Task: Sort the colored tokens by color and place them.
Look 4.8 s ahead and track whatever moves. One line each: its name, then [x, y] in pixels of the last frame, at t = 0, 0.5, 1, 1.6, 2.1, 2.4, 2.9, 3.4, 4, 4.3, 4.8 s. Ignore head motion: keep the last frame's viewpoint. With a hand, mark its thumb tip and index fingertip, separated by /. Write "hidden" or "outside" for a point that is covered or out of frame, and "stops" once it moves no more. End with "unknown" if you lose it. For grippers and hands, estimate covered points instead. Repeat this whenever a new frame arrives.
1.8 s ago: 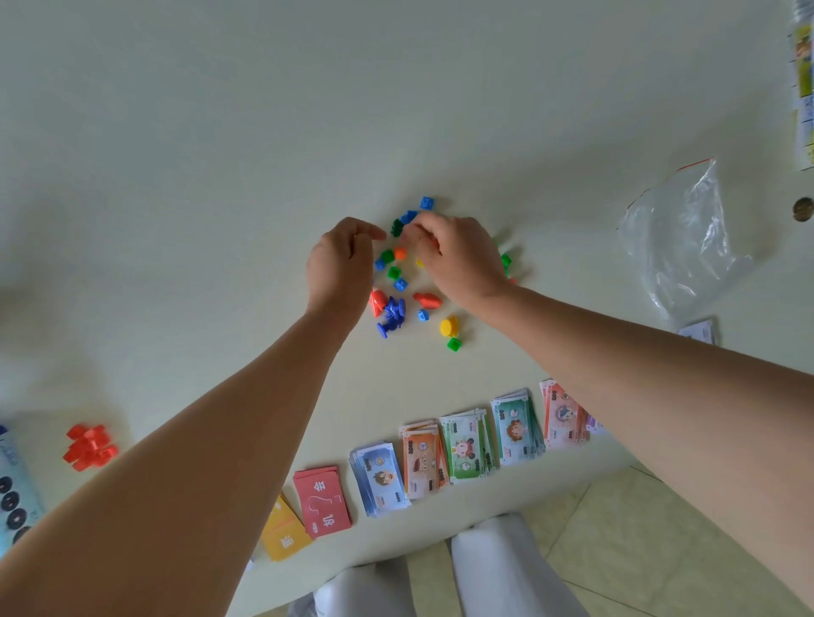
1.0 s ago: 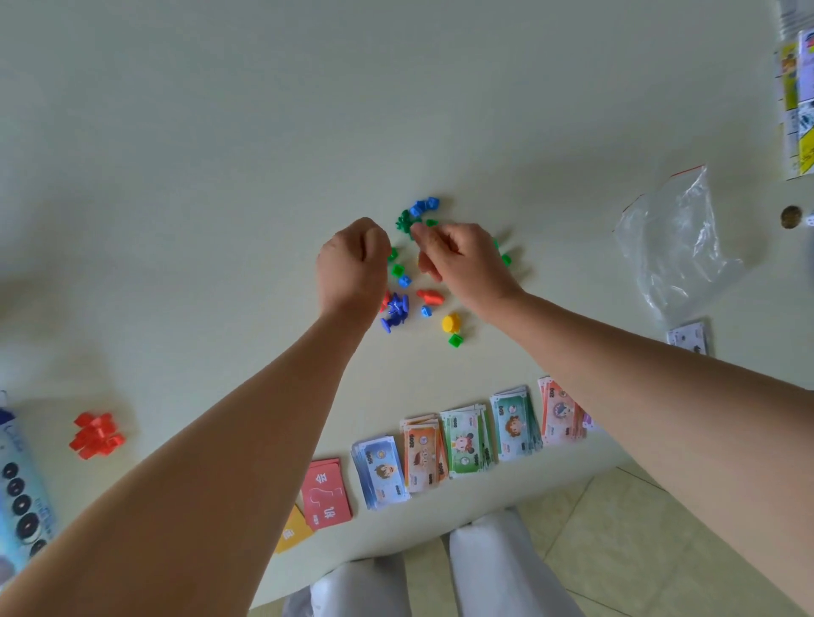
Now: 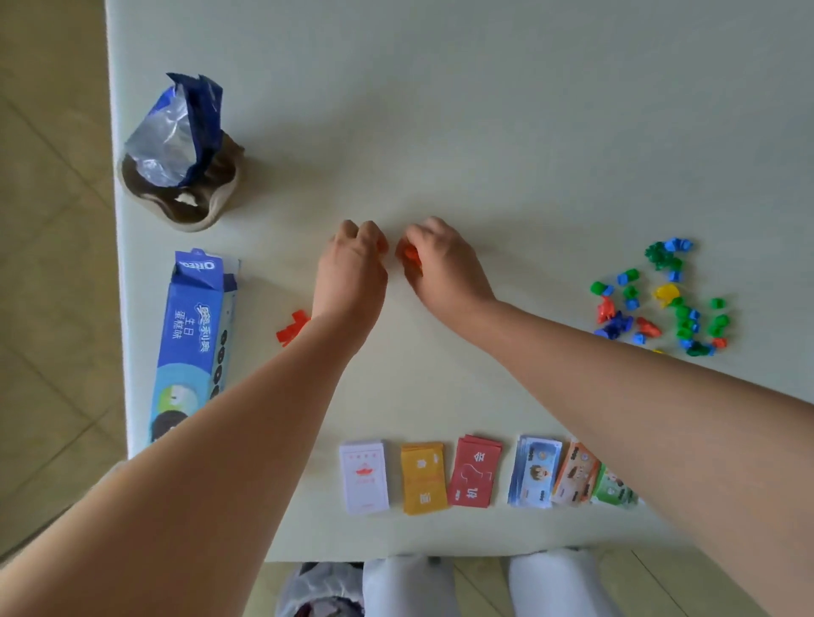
bunch of orange tokens: [407, 253] [387, 257] [388, 257] [331, 261] [316, 264] stops
left hand: [362, 256]/[376, 241] [360, 268]/[367, 244] [357, 283]/[340, 235] [303, 275]/[310, 253] [296, 277]/[298, 231] [292, 278]/[295, 237] [514, 293]/[525, 271] [629, 321]/[629, 289] [623, 321]/[623, 299] [463, 339]/[463, 342] [312, 360]/[272, 323]
right hand: [413, 256]/[405, 254] [410, 266]/[395, 254] [430, 281]/[435, 226] [346, 273]/[333, 238] [326, 281]/[314, 223] [324, 280]/[321, 235] [575, 297]/[560, 284] [704, 336]/[721, 336] [710, 307]/[718, 306] [516, 323]/[520, 321] [351, 331]/[354, 324]

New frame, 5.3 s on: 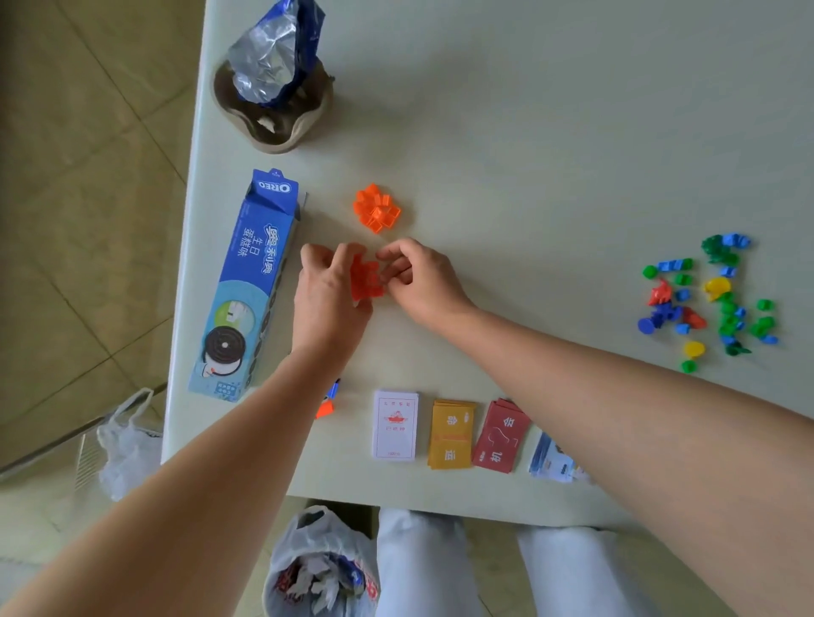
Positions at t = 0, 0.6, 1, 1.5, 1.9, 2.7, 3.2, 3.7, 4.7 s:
bunch of green tokens: [729, 309] [729, 309] [729, 309] [700, 276] [736, 299] [750, 285] [748, 316] [755, 310] [741, 310]
left hand: [363, 297]/[360, 253] [565, 292]/[579, 283] [650, 282]/[648, 258] [643, 247]/[662, 253] [685, 263]/[678, 249] [739, 258]/[737, 260] [715, 296]/[728, 281] [741, 277]/[777, 290] [756, 292]/[733, 290]
right hand: [394, 280]/[381, 258] [638, 292]/[620, 283] [697, 288]/[694, 272] [690, 281]/[696, 269] [796, 285]/[772, 288] [805, 269]/[774, 281] [810, 318]/outside outside/[808, 328] [762, 307]/[771, 298]

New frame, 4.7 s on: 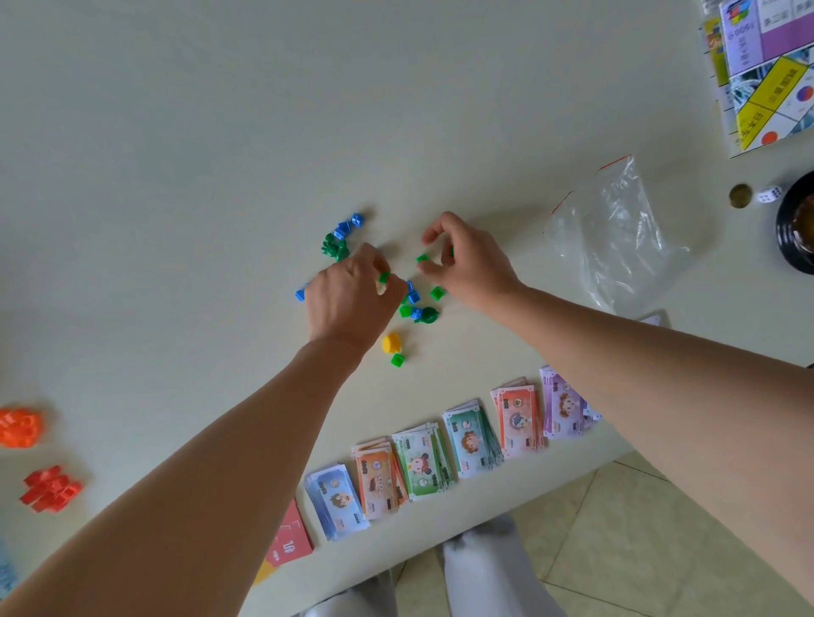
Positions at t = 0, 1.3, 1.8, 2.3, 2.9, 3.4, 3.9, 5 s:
bunch of green tokens: [410, 276] [437, 295] [426, 311] [427, 309] [453, 343] [397, 360] [338, 412] [57, 322]
left hand: [385, 267]/[377, 271] [395, 300]/[392, 287] [385, 293]/[397, 331] [393, 298]/[392, 322] [384, 298]/[388, 321] [340, 310]/[334, 364] [273, 373]/[275, 405] [43, 357]/[37, 346]
right hand: [423, 262]/[428, 248] [446, 274]/[448, 286] [459, 292]/[442, 308] [436, 299]/[439, 289] [450, 329]/[441, 345] [390, 353]/[410, 341] [331, 399]/[326, 426] [58, 332]/[47, 328]

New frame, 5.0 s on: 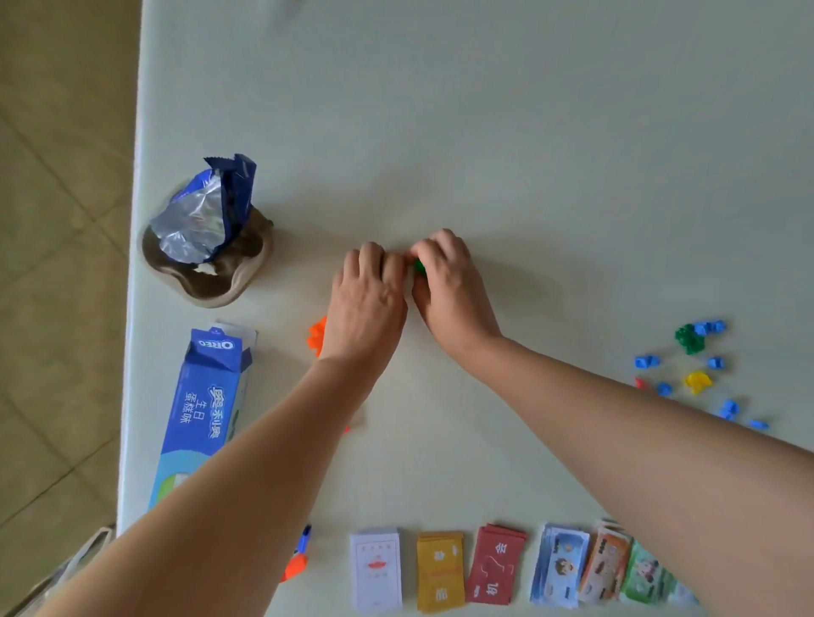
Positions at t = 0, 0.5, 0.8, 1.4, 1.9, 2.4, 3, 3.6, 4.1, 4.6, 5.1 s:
bunch of green tokens: [417, 266] [415, 280] [411, 278] [359, 272] [338, 270] [323, 271] stops
bunch of blue tokens: [707, 370] [707, 370] [707, 370] [707, 370] [707, 370] [707, 370] [696, 366] [705, 369] [691, 368] [714, 354] [704, 329]
dark green figurine: [689, 338] [689, 338] [689, 338] [689, 338] [689, 338] [689, 338] [689, 338] [689, 338] [689, 338] [689, 338] [660, 338]
left hand: [385, 289]/[387, 276] [397, 305]/[381, 260] [379, 307]/[367, 252] [348, 285]/[342, 258] [324, 287]/[318, 253] [505, 341]/[523, 324] [603, 374]/[640, 376] [641, 358]/[652, 360] [629, 369]/[650, 367] [678, 341]/[676, 345] [664, 344]/[660, 320]
right hand: [423, 277]/[417, 269] [437, 304]/[427, 252] [443, 305]/[456, 248] [370, 299]/[367, 254] [357, 300]/[348, 254] [572, 358]/[557, 334] [680, 397]/[674, 370] [701, 396]/[698, 379] [657, 368]/[664, 347] [723, 361]/[735, 360] [712, 329]/[729, 302]

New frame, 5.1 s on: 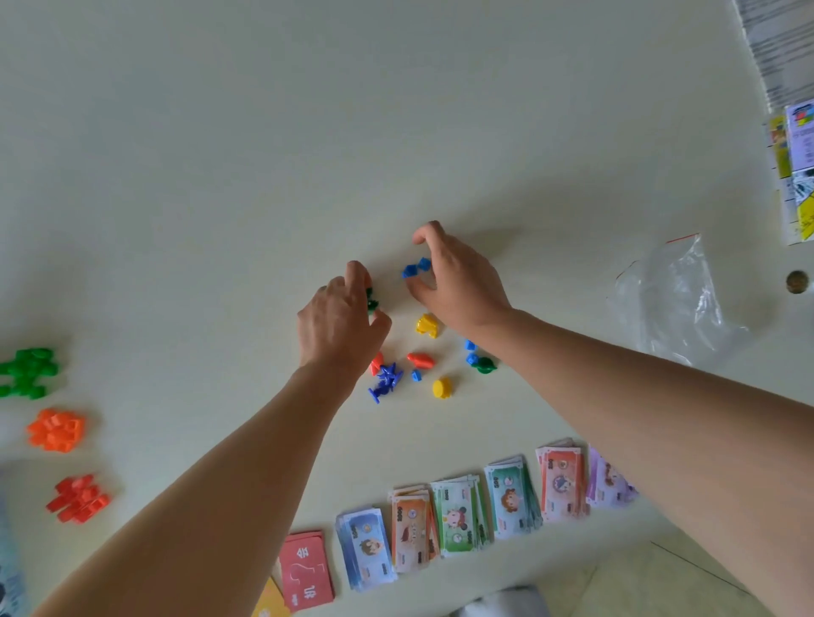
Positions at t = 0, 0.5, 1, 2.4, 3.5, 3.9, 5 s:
bunch of blue tokens: [418, 271] [444, 271] [475, 293] [493, 349] [467, 360] [387, 350] [164, 321]
left hand: [374, 305]/[360, 283] [396, 284]/[388, 266] [442, 287]/[423, 280] [454, 330]/[468, 354] [414, 361]/[407, 352] [418, 361]/[410, 347] [134, 335]/[134, 337]
right hand: [411, 271]/[420, 238] [426, 264]/[440, 260] [494, 284]/[501, 287] [531, 339]/[524, 353] [464, 356]/[479, 341] [473, 336]/[483, 351] [170, 317]/[171, 316]

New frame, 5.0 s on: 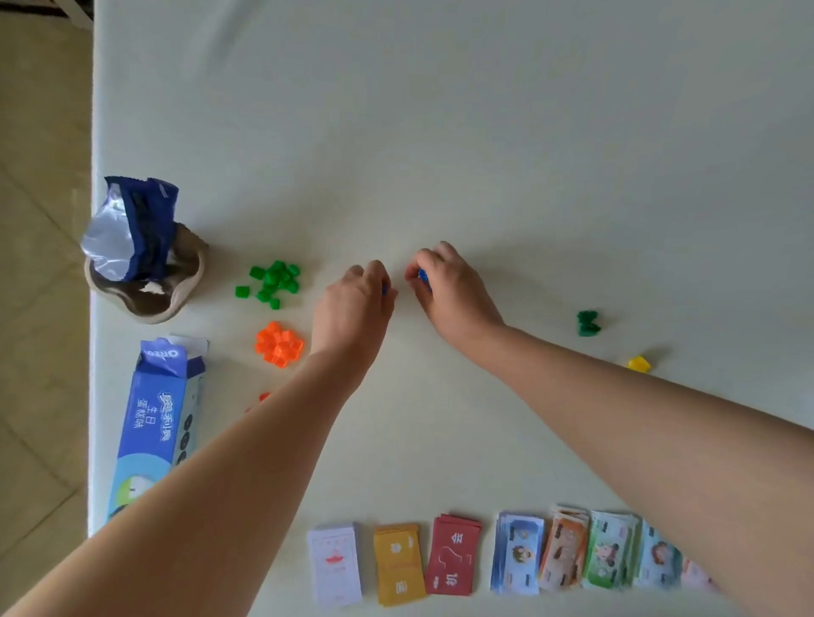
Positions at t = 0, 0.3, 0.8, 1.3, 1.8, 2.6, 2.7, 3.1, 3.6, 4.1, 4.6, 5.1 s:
bunch of blue tokens: [410, 279] [399, 281] [400, 290] [399, 289] [389, 288] [365, 256] [354, 243] [291, 200] [261, 190] [261, 188] [254, 185] [268, 185]
left hand: [385, 282]/[376, 283] [372, 309]/[377, 293] [385, 322]/[385, 292] [371, 331]/[370, 273] [357, 315]/[362, 258] [361, 270]/[357, 235] [350, 257]/[346, 224] [288, 212]/[281, 187] [256, 208]/[241, 180] [256, 204]/[246, 176] [250, 207]/[238, 172] [434, 297]/[448, 267]
right hand: [419, 277]/[415, 276] [418, 283]/[411, 281] [436, 300]/[412, 279] [443, 320]/[439, 262] [416, 310]/[405, 259] [365, 280]/[379, 247] [357, 270]/[370, 237] [303, 224]/[306, 190] [271, 215]/[274, 167] [285, 212]/[293, 167] [279, 214]/[271, 167] [482, 292]/[475, 258]

